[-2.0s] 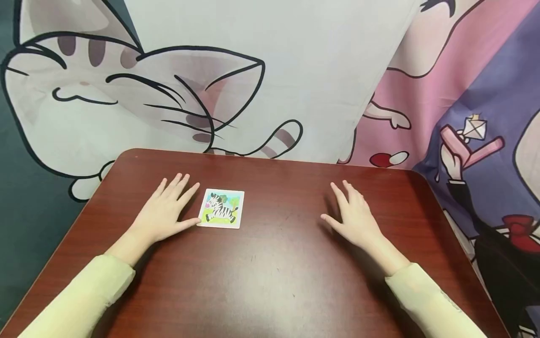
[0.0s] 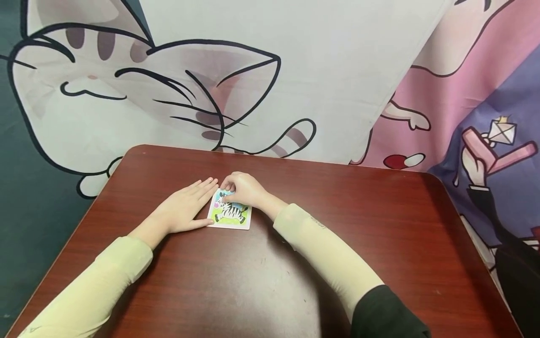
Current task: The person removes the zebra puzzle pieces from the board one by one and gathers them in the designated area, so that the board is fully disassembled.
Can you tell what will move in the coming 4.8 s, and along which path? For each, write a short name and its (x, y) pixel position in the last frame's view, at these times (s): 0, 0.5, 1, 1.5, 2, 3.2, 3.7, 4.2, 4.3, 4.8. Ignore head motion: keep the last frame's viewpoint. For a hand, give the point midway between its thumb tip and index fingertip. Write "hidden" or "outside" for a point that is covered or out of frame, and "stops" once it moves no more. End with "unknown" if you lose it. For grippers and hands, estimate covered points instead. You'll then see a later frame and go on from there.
blue corner puzzle piece with zebra ear: (223, 196) (224, 196) (224, 194) (222, 192) (248, 182) (280, 193) (279, 194) (279, 194) (279, 194) hidden
right hand: (220, 195) (220, 195) (220, 192) (220, 187) (246, 178) (279, 191) (279, 191) (270, 184) (265, 183) (243, 187)

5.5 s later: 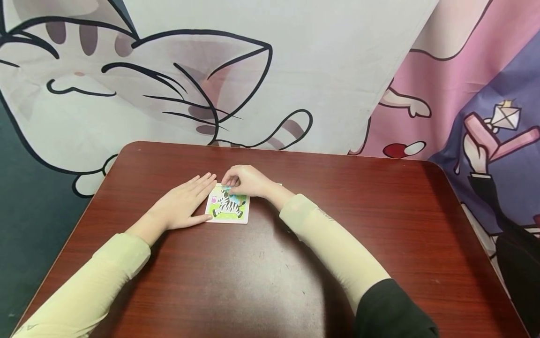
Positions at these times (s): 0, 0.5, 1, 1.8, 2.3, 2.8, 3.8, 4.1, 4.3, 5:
blue edge puzzle piece with green tree: (229, 192) (229, 191) (229, 191) (229, 190) (230, 190) (229, 190) (229, 186) (238, 180) (250, 179) (274, 176)
right hand: (224, 190) (222, 193) (222, 193) (222, 193) (222, 192) (224, 192) (223, 184) (235, 179) (245, 176) (272, 175)

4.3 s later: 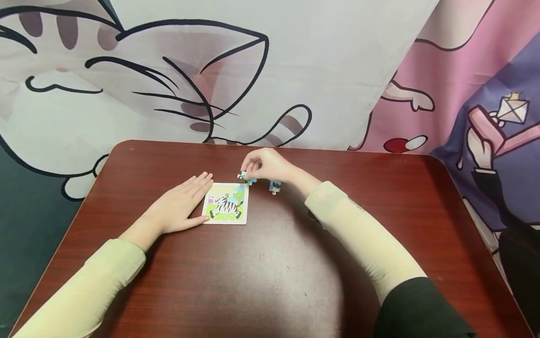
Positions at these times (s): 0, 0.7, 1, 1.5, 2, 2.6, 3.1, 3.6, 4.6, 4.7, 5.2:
blue edge puzzle piece with green tree: (247, 178) (273, 175) (281, 178) (297, 185) (300, 188) (300, 188) (300, 189) (300, 189) hidden hidden hidden
right hand: (242, 176) (270, 173) (278, 176) (294, 183) (297, 186) (296, 185) (288, 178) (263, 178) (233, 189) (232, 190) (232, 194)

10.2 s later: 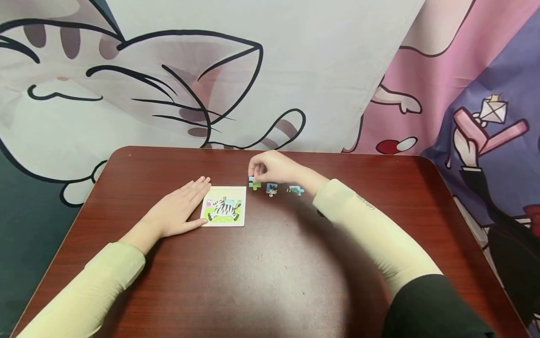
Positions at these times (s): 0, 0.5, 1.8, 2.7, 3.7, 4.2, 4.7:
blue and lime green corner puzzle piece: (255, 182) (287, 177) (322, 189) stops
right hand: (252, 179) (285, 173) (321, 186) (319, 187) (291, 180) (258, 189) (229, 200)

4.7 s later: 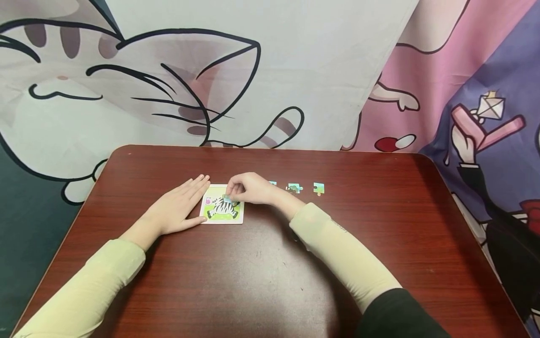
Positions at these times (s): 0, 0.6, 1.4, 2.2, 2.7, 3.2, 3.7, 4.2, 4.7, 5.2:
puzzle piece with pink zebra muzzle: (210, 203) (210, 203) (210, 203) (211, 202) (210, 202) (211, 202) (210, 202) (210, 201) (211, 201) (225, 193)
right hand: (228, 197) (218, 199) (211, 202) (210, 202) (209, 201) (209, 201) (208, 199) (211, 201) (212, 199) (226, 192)

